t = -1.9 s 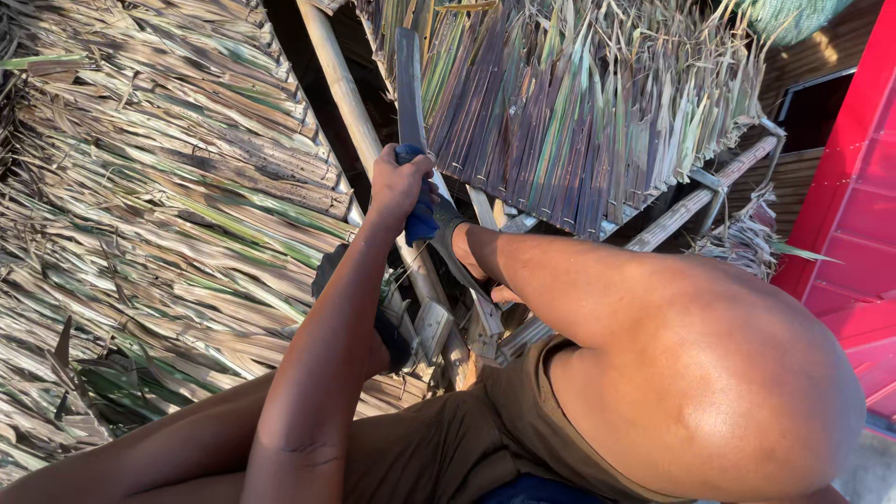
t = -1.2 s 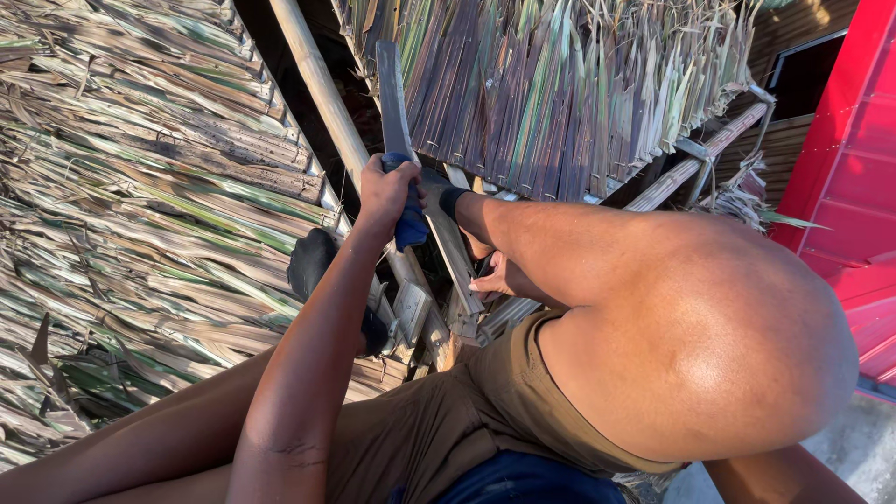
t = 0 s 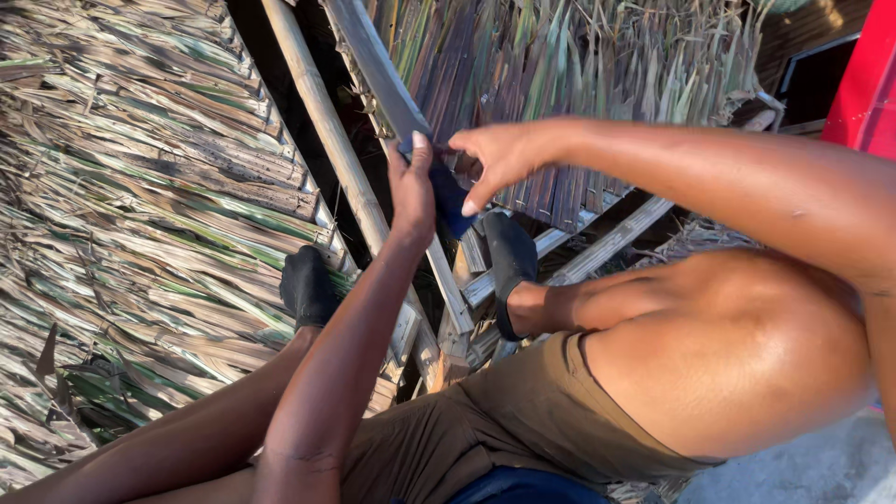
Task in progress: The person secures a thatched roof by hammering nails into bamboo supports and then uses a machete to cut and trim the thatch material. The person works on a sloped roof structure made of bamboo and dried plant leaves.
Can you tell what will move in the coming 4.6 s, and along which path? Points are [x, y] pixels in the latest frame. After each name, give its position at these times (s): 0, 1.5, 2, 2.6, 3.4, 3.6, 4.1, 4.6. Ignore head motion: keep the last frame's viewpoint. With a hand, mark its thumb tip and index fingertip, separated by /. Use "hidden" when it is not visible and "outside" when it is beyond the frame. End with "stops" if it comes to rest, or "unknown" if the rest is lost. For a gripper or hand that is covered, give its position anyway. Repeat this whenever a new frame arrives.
machete with blue handle: [399, 109] [438, 172] [510, 259] [519, 296] [533, 343] [555, 326] [538, 351] [554, 328]
left hand: [420, 137]/[425, 144] [407, 237]/[359, 217] [458, 250]/[449, 248] [460, 247]/[454, 249] [462, 252]/[460, 253] stops
right hand: [468, 194]/[461, 149] [456, 228]/[471, 214] [512, 309]/[526, 299] [527, 358]/[544, 340] [564, 412]/[582, 388] [566, 409]/[585, 387] [565, 418]/[581, 397] [567, 403]/[582, 387]

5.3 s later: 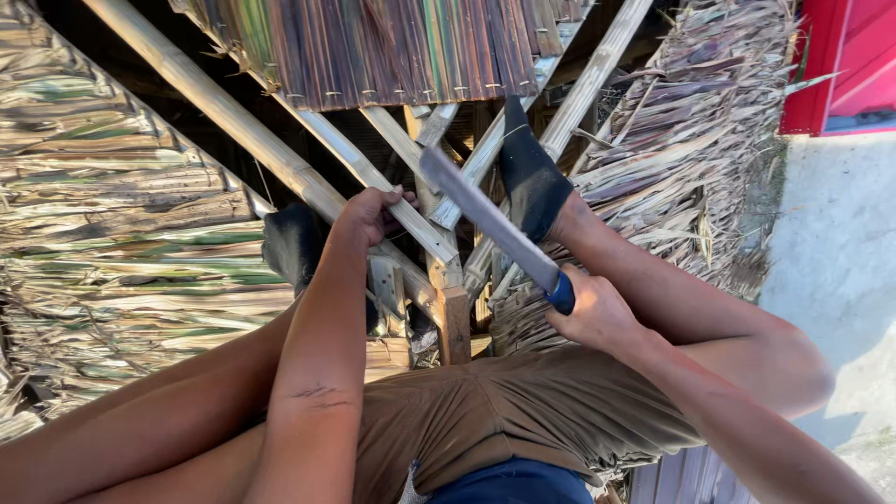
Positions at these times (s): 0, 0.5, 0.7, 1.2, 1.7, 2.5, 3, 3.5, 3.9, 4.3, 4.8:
machete with blue handle: [511, 242] [506, 280] [505, 261] [513, 284] [508, 249] [341, 54] [227, 77] [336, 20] outside outside [289, 46]
left hand: [400, 191]/[404, 192] [398, 192]/[401, 195] [399, 189]/[403, 193] [395, 188]/[400, 190] [384, 183]/[382, 185] [375, 57]/[387, 74] [276, 97]/[267, 102] [353, 77]/[335, 72] [272, 46]/[255, 37] [196, 66]/[179, 64] [304, 88]/[298, 88]
right hand: [551, 311]/[562, 286] [552, 328]/[561, 299] [550, 322]/[562, 296] [566, 331]/[576, 304] [552, 308]/[564, 279] [382, 158]/[390, 80] [442, 64]/[442, 43] [487, 126]/[521, 113] [439, 121]/[474, 108] [269, 151]/[282, 165] [388, 153]/[414, 129]

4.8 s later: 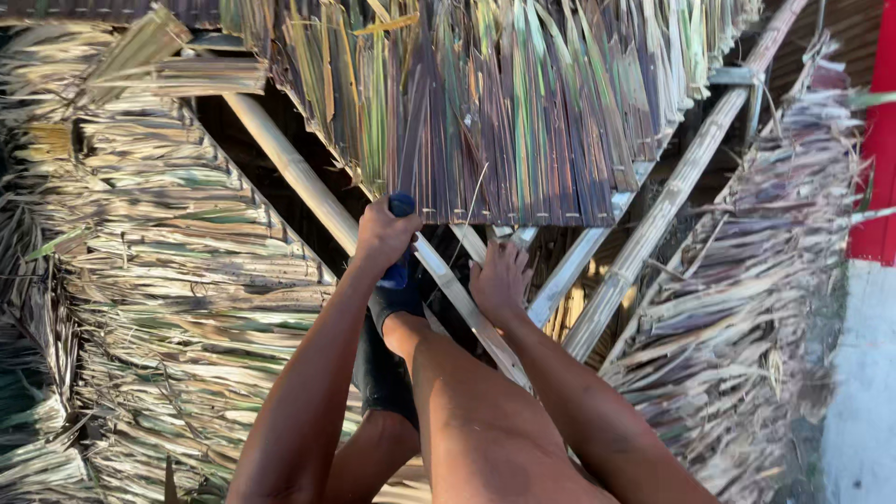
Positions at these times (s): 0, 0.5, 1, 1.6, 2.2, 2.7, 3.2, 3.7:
machete with blue handle: [407, 179] [508, 207] [507, 193] [494, 154] [460, 155] [432, 101] [412, 103] [455, 113]
left hand: [415, 214]/[407, 210] [495, 239]/[487, 229] [490, 228]/[484, 212] [477, 186]/[472, 165] [457, 190]/[447, 174] [434, 143]/[427, 136] [421, 139]/[408, 131] [456, 147]/[444, 144]
right hand: [469, 261]/[493, 241] [479, 291]/[512, 233] [500, 288]/[519, 235] [512, 280]/[534, 232] [514, 278]/[533, 230] [497, 284]/[516, 237] [486, 286]/[506, 241] [483, 283]/[504, 240]

